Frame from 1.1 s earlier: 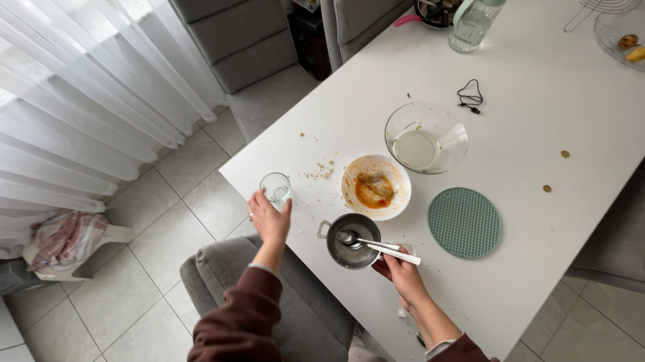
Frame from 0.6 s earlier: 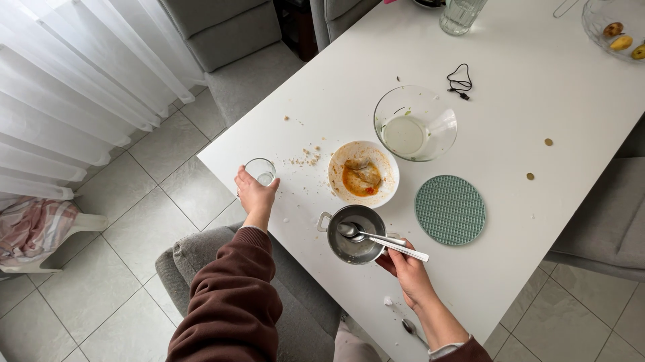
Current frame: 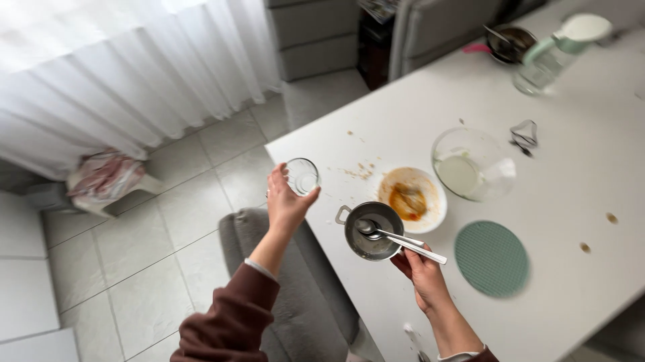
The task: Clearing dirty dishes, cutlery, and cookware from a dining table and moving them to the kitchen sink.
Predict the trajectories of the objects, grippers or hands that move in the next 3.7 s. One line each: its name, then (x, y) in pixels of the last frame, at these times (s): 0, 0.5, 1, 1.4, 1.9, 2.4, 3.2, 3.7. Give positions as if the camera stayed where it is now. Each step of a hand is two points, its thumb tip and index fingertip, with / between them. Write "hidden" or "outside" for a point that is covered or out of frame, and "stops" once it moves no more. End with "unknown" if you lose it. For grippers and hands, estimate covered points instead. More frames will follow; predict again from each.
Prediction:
clear drinking glass: (300, 176) (131, 259) outside outside outside outside outside outside
small steel pot with spoons: (374, 231) (274, 200) (112, 270) outside outside outside outside outside
left hand: (319, 189)/(283, 164) (159, 268)/(103, 248) outside outside outside outside outside outside
right hand: (406, 246)/(405, 245) (313, 210)/(311, 209) (151, 271)/(149, 272) (19, 333)/(26, 333) outside outside outside outside

